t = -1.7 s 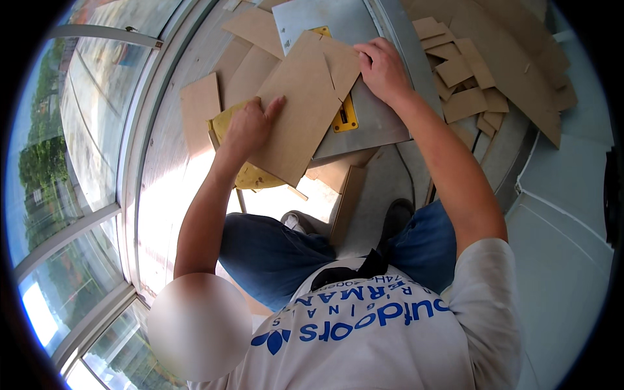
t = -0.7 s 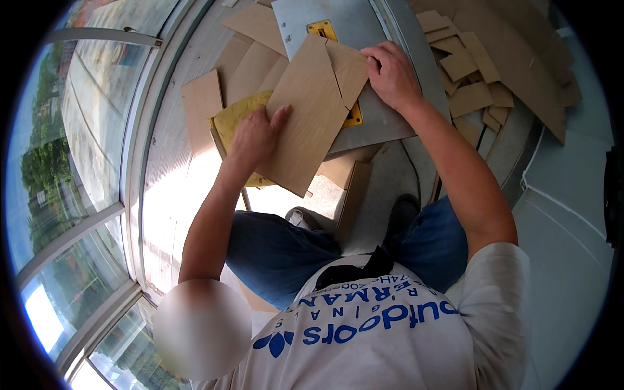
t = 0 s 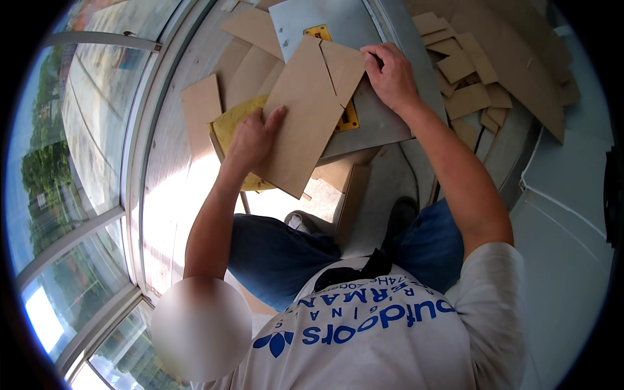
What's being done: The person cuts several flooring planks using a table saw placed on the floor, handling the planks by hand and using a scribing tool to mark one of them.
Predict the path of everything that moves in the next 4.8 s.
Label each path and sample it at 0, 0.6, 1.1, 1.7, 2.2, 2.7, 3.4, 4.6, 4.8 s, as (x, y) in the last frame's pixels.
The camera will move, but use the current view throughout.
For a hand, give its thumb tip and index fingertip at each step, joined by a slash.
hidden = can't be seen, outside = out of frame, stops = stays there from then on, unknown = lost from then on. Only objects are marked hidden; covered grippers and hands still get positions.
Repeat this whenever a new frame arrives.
light wood flooring plank: (306, 117) (302, 94) (301, 100) (326, 8) (367, 26) (356, 35) (360, 49) (361, 56) (361, 58)
triangular wood offcut: (345, 71) (358, 43) (457, 66) stops
left hand: (282, 107)/(266, 126) (271, 96)/(251, 116) (275, 102)/(251, 116) (235, 4)/outside (311, 1)/outside (324, 13)/(324, 4) (331, 20)/(333, 8) unknown
right hand: (369, 55)/(366, 50) (373, 15)/(362, 26) outside (395, 25)/(391, 42) (374, 74)/(378, 75) (356, 85)/(375, 80) (353, 94)/(370, 96) (354, 100)/(369, 100) (354, 100)/(370, 101)

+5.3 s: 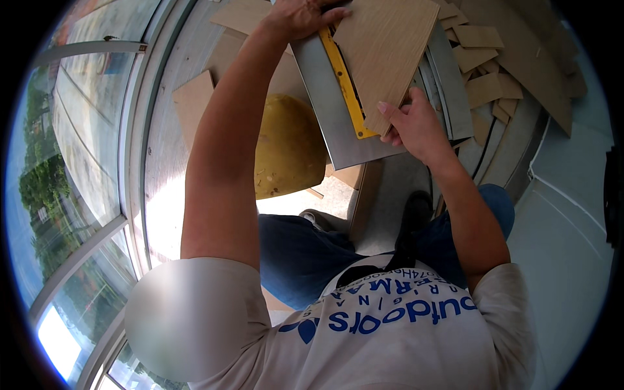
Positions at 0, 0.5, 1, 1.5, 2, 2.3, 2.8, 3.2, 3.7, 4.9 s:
light wood flooring plank: (384, 54) (384, 53) (385, 52) (385, 53) (390, 19) (379, 7) outside (270, 33) (239, 86) (263, 93)
left hand: (347, 13)/outside (347, 13)/outside (348, 14)/outside (348, 14)/outside (336, 7)/outside outside outside (179, 55)/(187, 44) (212, 127)/(213, 120) (223, 121)/(204, 111)
right hand: (380, 103)/(394, 102) (381, 102)/(394, 100) (382, 103)/(395, 101) (386, 105)/(398, 100) (428, 68)/(423, 58) (415, 61)/(429, 43) (406, 28)/(394, 14) (379, 29)/(357, 10) (267, 129)/(254, 105) (286, 109)/(273, 96)

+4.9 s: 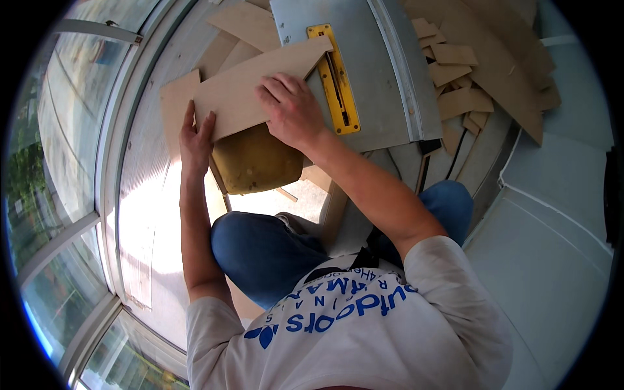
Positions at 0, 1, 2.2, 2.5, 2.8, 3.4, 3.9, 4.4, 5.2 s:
right hand: (272, 105)/(262, 92) (261, 109)/(253, 96) (271, 102)/(258, 89) (271, 103)/(258, 89) (271, 106)/(258, 90) (269, 108)/(256, 92) (268, 109)/(254, 94) (260, 111)/(252, 98) (263, 110)/(254, 98)

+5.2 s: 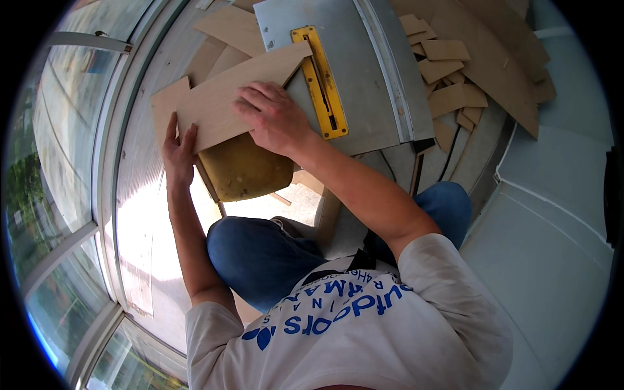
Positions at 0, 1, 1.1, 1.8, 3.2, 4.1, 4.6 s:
light wood flooring plank: (237, 96) (240, 94) (240, 94) (238, 95) (235, 97) (232, 85) (248, 70)
left hand: (193, 125)/(177, 115) (196, 121)/(178, 110) (196, 121)/(178, 110) (196, 122)/(178, 113) (192, 124)/(176, 115) (195, 109)/(178, 102) (205, 87)/(187, 81)
right hand: (249, 117)/(241, 106) (257, 112)/(244, 102) (257, 112)/(244, 102) (253, 115)/(243, 103) (252, 120)/(238, 104) (328, 26)/(326, 10) (325, 30)/(323, 22)

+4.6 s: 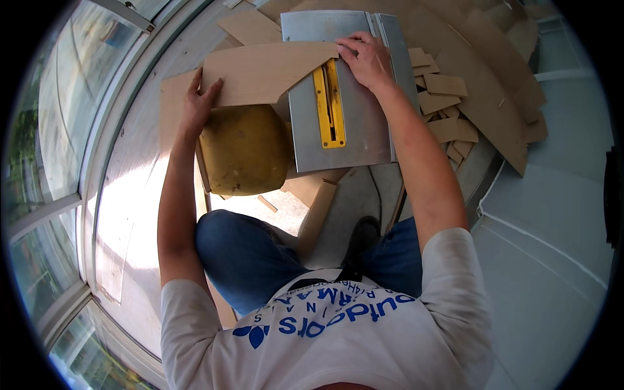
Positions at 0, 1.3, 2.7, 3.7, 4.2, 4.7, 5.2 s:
light wood flooring plank: (263, 72) (259, 79) (259, 79) (258, 80) (263, 76) (268, 69) (281, 60)
right hand: (340, 49)/(340, 42) (337, 54)/(336, 48) (337, 55)/(336, 49) (336, 56)/(335, 51) (342, 52)/(340, 48) (348, 48)/(345, 44) (358, 43)/(355, 38)

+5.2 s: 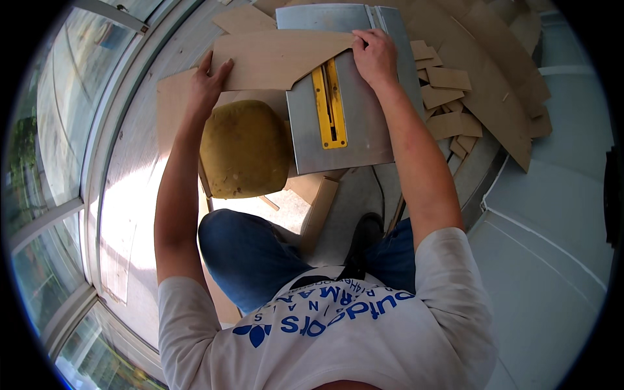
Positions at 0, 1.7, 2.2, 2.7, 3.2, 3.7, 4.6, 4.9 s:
light wood flooring plank: (278, 58) (323, 22) (350, 37) (344, 42) stops
left hand: (230, 62)/(212, 54) (288, 5)/outside (319, 9)/outside (316, 8)/(319, 1) (321, 14)/outside (324, 15)/outside (321, 13)/(320, 1) (318, 13)/(320, 1)
right hand: (358, 38)/(355, 33) (371, 56)/(380, 37) (374, 88)/(386, 66) (366, 93)/(380, 68) (369, 97)/(382, 72) stops

